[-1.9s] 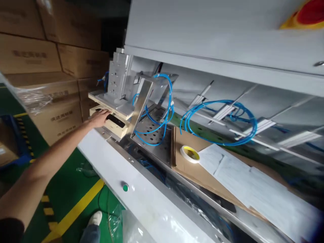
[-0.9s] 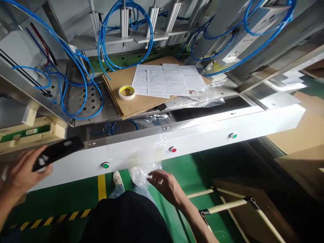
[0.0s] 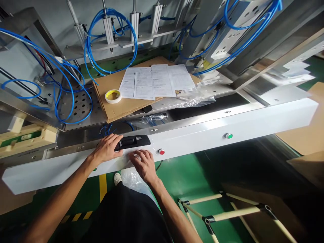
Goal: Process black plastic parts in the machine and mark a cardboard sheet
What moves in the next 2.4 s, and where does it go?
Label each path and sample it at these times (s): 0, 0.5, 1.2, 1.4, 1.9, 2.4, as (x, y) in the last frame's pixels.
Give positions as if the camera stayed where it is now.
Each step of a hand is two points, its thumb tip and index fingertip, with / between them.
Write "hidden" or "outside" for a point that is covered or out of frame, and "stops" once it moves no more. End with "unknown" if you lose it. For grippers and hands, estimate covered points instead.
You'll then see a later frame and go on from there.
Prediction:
left hand: (120, 147)/(124, 136) (103, 160)/(104, 155) (113, 152)/(113, 142) (117, 149)/(117, 137) (115, 151)/(117, 142) (115, 149)/(114, 139)
right hand: (132, 157)/(129, 154) (131, 152)/(128, 149) (127, 136)/(128, 137) (128, 136)/(126, 131) (124, 149)/(118, 143) (117, 139)/(120, 136)

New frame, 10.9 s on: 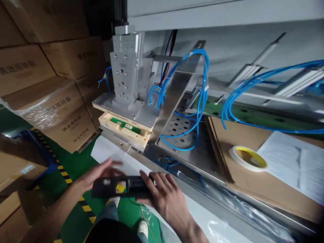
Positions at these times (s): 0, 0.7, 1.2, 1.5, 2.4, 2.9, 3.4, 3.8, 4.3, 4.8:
black plastic part: (124, 187) (114, 115) (119, 118) (119, 118) (156, 164) (156, 164) (156, 164) hidden hidden hidden
left hand: (111, 160)/(119, 168) (110, 121)/(111, 113) (113, 123)/(115, 116) (113, 125)/(115, 117) (151, 229)/(163, 226) (157, 240)/(161, 226) (162, 242)/(158, 221) (180, 234)/(181, 213) (177, 234)/(186, 219) outside/(155, 233)

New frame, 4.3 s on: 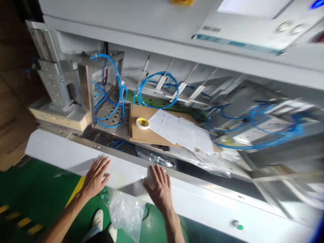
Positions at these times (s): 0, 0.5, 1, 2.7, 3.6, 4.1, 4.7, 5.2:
left hand: (107, 174)/(110, 161) (95, 190)/(89, 177) outside unknown
right hand: (144, 180)/(150, 166) (145, 184)/(152, 168) outside outside unknown

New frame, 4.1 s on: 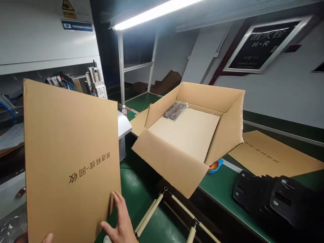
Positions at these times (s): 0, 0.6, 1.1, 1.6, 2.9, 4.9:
printed cardboard sheet: (73, 165) (111, 115) (120, 93) (152, 98) (154, 118) (153, 125)
red marker pen: hidden hidden hidden hidden (132, 117) (141, 111)
red marker cap: hidden hidden hidden hidden (131, 119) (137, 112)
right hand: (103, 225)/(112, 192) (113, 158)/(118, 150) (126, 143)/(130, 132) (142, 119)/(144, 123) (143, 126)/(147, 127) (138, 112)/(137, 113)

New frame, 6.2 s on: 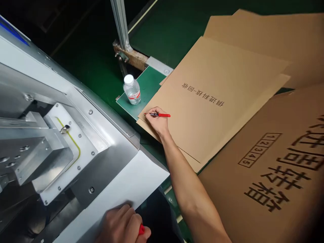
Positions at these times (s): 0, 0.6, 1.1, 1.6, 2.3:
red marker cap: (141, 229) hidden hidden hidden (112, 219)
left hand: (139, 220)/(140, 233) (145, 218)/(139, 226) (146, 220)/(141, 225) (144, 217)/(141, 223) (117, 212)/(117, 232)
right hand: (146, 113)/(150, 114) (144, 114)/(147, 118) (144, 114)/(147, 119) (145, 114)/(148, 118) (115, 188)/(137, 164)

